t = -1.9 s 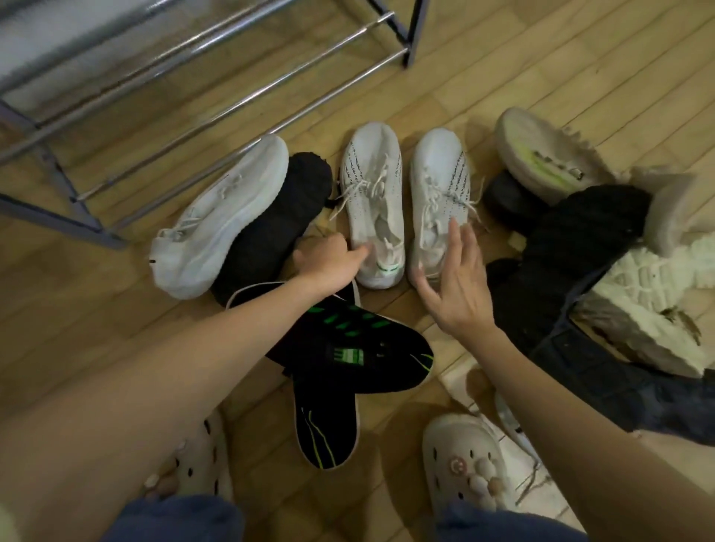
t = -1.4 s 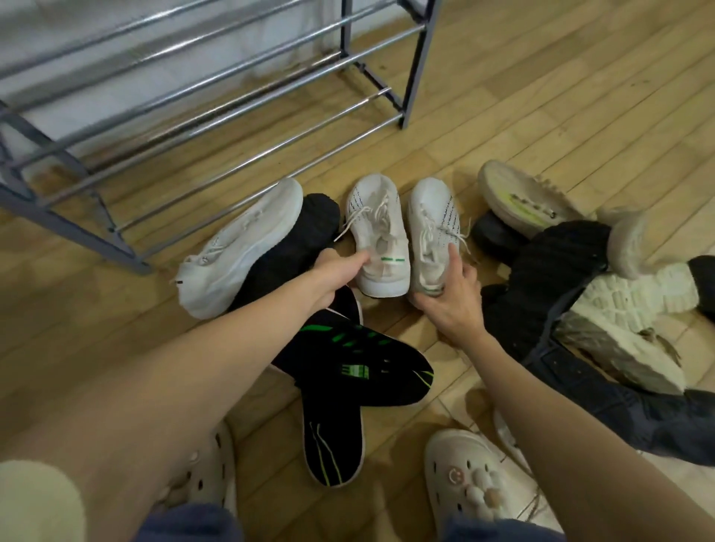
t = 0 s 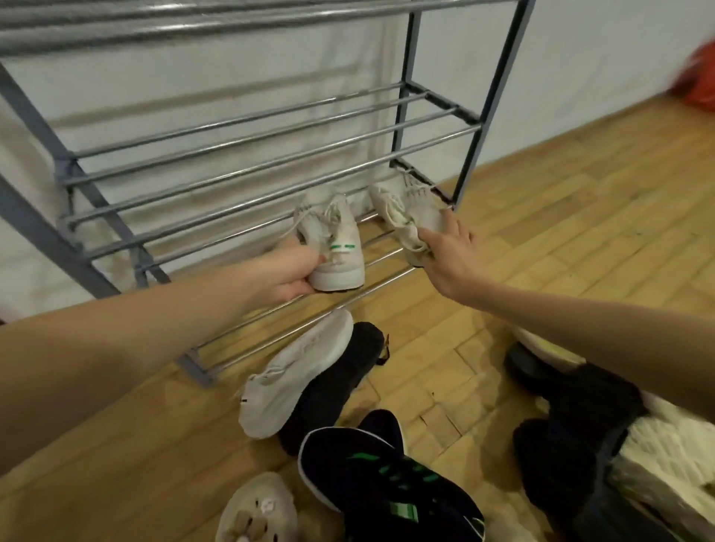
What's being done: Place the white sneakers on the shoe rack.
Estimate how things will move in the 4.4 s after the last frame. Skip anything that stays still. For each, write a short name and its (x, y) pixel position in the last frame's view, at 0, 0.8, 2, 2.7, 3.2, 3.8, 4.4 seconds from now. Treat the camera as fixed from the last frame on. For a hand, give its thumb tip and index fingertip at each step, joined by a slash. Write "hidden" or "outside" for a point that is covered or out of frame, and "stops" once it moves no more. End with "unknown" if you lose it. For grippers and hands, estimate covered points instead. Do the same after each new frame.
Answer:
white sneaker with green stripes: (331, 244) (364, 197) (370, 220) stops
white sneaker with green stripes: (409, 218) (406, 181) (422, 209) stops
white knit sneaker: (296, 374) (296, 374) (303, 365) (331, 344) (357, 346) (467, 369) (509, 412)
black shoe with gray mesh pattern: (335, 386) (335, 386) (335, 386) (449, 331) (445, 387) (469, 394) (469, 394)
left hand: (332, 261)/(332, 240) (363, 215)/(359, 209) (303, 407)/(269, 379) (320, 379)/(289, 353) (351, 381)/(318, 355) (446, 415)/(411, 359) (481, 479)/(436, 395)
right hand: (416, 250)/(414, 241) (418, 206)/(419, 208) (357, 381)/(379, 362) (441, 309)/(473, 304) (416, 389)/(422, 381) (584, 481)/(581, 468) outside

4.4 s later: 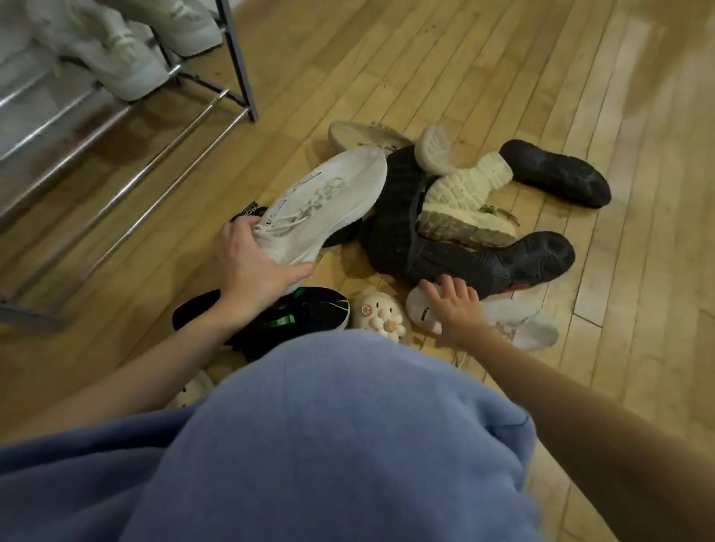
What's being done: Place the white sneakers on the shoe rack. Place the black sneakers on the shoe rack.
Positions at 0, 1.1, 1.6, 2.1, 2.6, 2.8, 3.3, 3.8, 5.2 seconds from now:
white knit sneaker: (322, 207) (94, 246) (100, 249) (111, 258) (23, 269) (8, 260) stops
white knit sneaker: (492, 318) (212, 189) (217, 218) (222, 216) (123, 204) (69, 185) (80, 199) stops
black sneaker with green stripes: (279, 318) (279, 318) (279, 318) (279, 318) (279, 318) (279, 318) (279, 318) (267, 316) (233, 214)
black sneaker with green stripes: (282, 373) (282, 373) (282, 373) (282, 373) (282, 373) (282, 373) (282, 373) (282, 373) (237, 333)
left hand: (312, 263)/(260, 220) (112, 280)/(37, 285) (149, 269)/(87, 296) (128, 279)/(136, 296) (65, 291)/(66, 289) (53, 273)/(47, 275) (74, 292)/(77, 293) (205, 298)/(202, 302) (213, 330)/(210, 329)
right hand: (433, 336)/(422, 279) (238, 226)/(193, 256) (243, 257)/(208, 248) (213, 271)/(241, 215) (115, 257)/(143, 196) (74, 241)/(91, 176) (182, 244)/(166, 210) (266, 285)/(272, 276) (257, 211)/(258, 204)

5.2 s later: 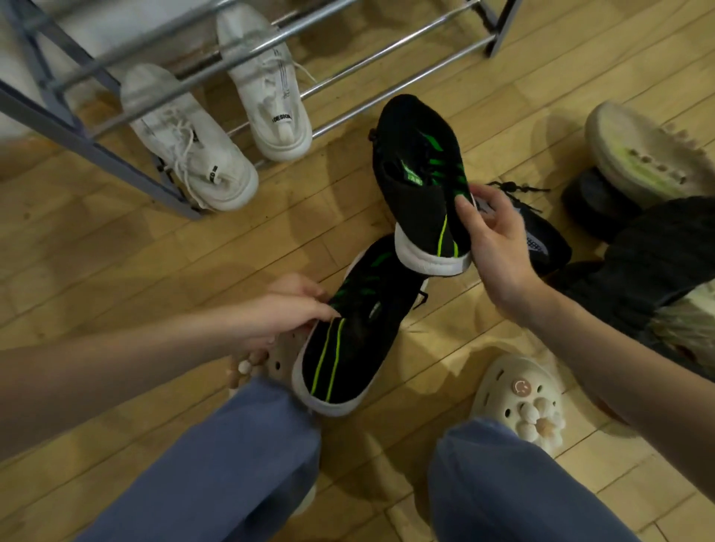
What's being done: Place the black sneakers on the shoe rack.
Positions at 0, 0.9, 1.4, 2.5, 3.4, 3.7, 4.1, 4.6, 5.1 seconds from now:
black sneaker with green stripes: (422, 184) (444, 25) (453, 41) stops
black sneaker with green stripes: (357, 326) (376, 75) (370, 73) stops
black shoe with gray mesh pattern: (534, 237) (534, 237) (534, 237) (501, 225) (459, 220) (463, 227) (430, 254) outside outside
black shoe with gray mesh pattern: (659, 257) hidden hidden (641, 253) (541, 243) (546, 241) (583, 231) outside outside
left hand: (338, 315)/(333, 308) (355, 89)/(348, 78) (362, 115)/(372, 124) (430, 206)/(439, 200) (425, 216)/(403, 182) (452, 220)/(429, 209) (397, 241)/(387, 227) (95, 128)/(118, 131) outside/(90, 42)
right hand: (463, 201)/(462, 188) (487, 12)/(484, 11) (481, 114)/(482, 88) (569, 294)/(639, 279) (492, 303)/(570, 258) (505, 267)/(581, 241) (550, 216)/(626, 185) (357, 29)/outside outside

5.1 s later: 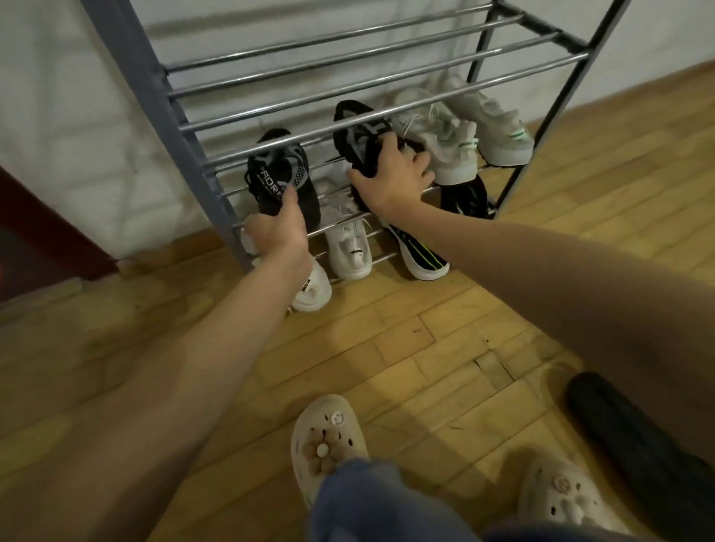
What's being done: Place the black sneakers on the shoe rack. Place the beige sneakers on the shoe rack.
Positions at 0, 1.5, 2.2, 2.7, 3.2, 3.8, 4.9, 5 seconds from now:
black shoe with gray mesh pattern: (283, 179) hidden hidden hidden hidden (287, 197) stops
black shoe with gray mesh pattern: (369, 145) hidden hidden hidden hidden (369, 195) stops
beige sneaker with lime accent: hidden outside (712, 306) (580, 315) (558, 299) (547, 236) (307, 53) (305, 59)
beige sneaker with lime accent: (628, 304) (628, 304) (628, 304) (628, 304) (637, 318) (642, 274) (478, 40) (471, 40)
left hand: (297, 185)/(275, 208) (549, 326)/(555, 322) (581, 280)/(570, 288) (549, 289)/(531, 323) (524, 280)/(522, 312) (498, 219)/(484, 274) (294, 51)/(312, 72) (289, 42)/(310, 79)
right hand: (352, 169)/(383, 149) (678, 366)/(714, 318) outside (695, 292)/(661, 297) (634, 310)/(666, 322) (642, 273)/(652, 295) (457, 77)/(518, 74) (448, 77)/(510, 74)

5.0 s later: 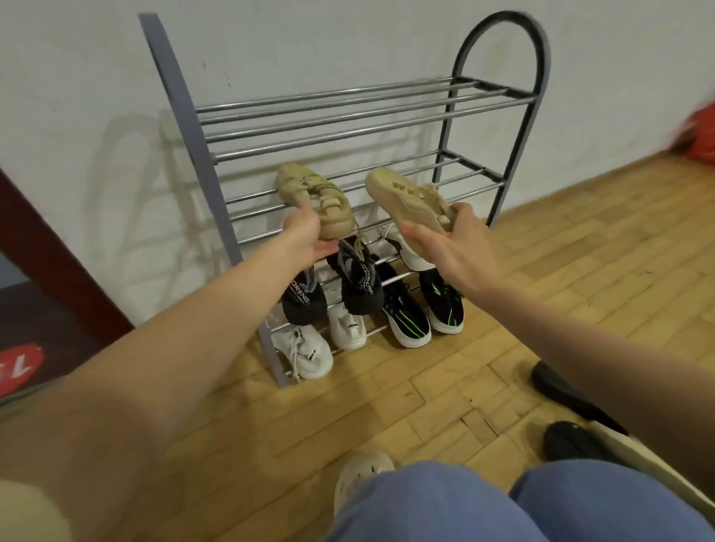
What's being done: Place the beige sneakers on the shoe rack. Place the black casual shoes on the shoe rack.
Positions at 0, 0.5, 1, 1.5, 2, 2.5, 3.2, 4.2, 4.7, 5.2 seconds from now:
beige sneaker with lime accent: (410, 201) (283, 197) (248, 208) (253, 223) stops
black shoe with orange accents: (587, 449) (587, 449) (587, 449) (587, 449) (587, 449) (587, 449) (557, 406) (481, 364) (484, 368) (498, 278)
black shoe with orange accents: (570, 393) (570, 393) (570, 393) (570, 393) (570, 393) (570, 393) (594, 387) (540, 352) (545, 350) (553, 254)
left hand: (308, 196)/(319, 212) (211, 258)/(218, 260) (210, 276)/(218, 283) (389, 259)/(395, 268) (522, 319)/(520, 327) (565, 440)/(548, 412) (521, 388)/(518, 368) (465, 393)/(434, 377) (468, 397)/(437, 383) (469, 317)/(454, 303)
right hand: (399, 221)/(439, 211) (275, 223)/(316, 189) (244, 223)/(275, 201) (445, 267)/(445, 246) (581, 358)/(580, 345) (571, 389)/(563, 350) (542, 383)/(538, 347) (522, 383)/(567, 375) (527, 364)/(564, 369) (529, 288)/(559, 284)

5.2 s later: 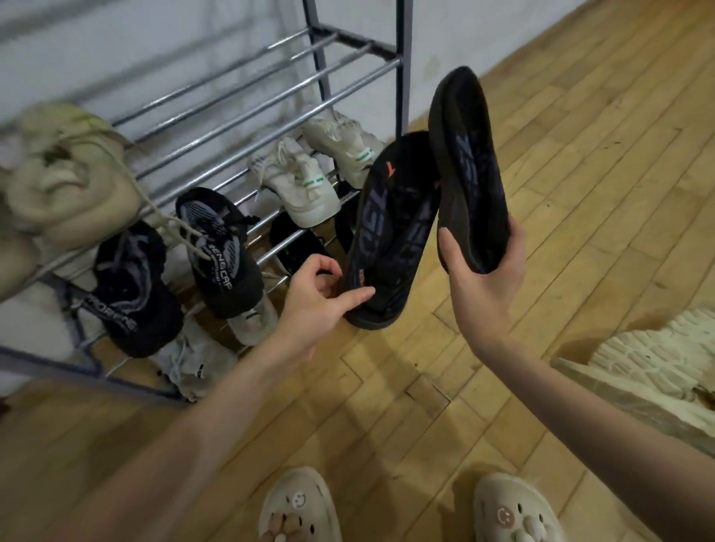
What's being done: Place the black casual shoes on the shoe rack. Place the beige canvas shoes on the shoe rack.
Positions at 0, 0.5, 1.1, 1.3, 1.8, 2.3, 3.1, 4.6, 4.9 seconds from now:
black shoe with orange accents: (391, 229) (253, 115) (232, 82) (231, 85) hidden hidden hidden hidden hidden
black shoe with orange accents: (469, 170) (355, 95) (331, 48) (335, 52) hidden hidden hidden hidden hidden
cream chunky-soled canvas shoe: (637, 405) (637, 405) (637, 405) (637, 405) (637, 405) (626, 397) (496, 335) (450, 343) (454, 344)
cream chunky-soled canvas shoe: (659, 352) (659, 352) (659, 352) (659, 352) (659, 352) (659, 352) (659, 352) (526, 365) (533, 372)
left hand: (370, 291)/(343, 277) (264, 160)/(233, 173) (232, 110)/(228, 113) (263, 150)/(249, 131) (433, 305)/(428, 289) (507, 367)/(504, 355) (431, 350)/(434, 340) (446, 375)/(439, 366) (435, 375)/(430, 371)
right hand: (445, 230)/(492, 210) (350, 169)/(394, 125) (315, 85)/(363, 32) (342, 165)/(374, 105) (538, 328)/(564, 291) (628, 406)/(662, 366) (483, 368)/(501, 347) (533, 307)/(521, 316) (531, 335)/(565, 317)

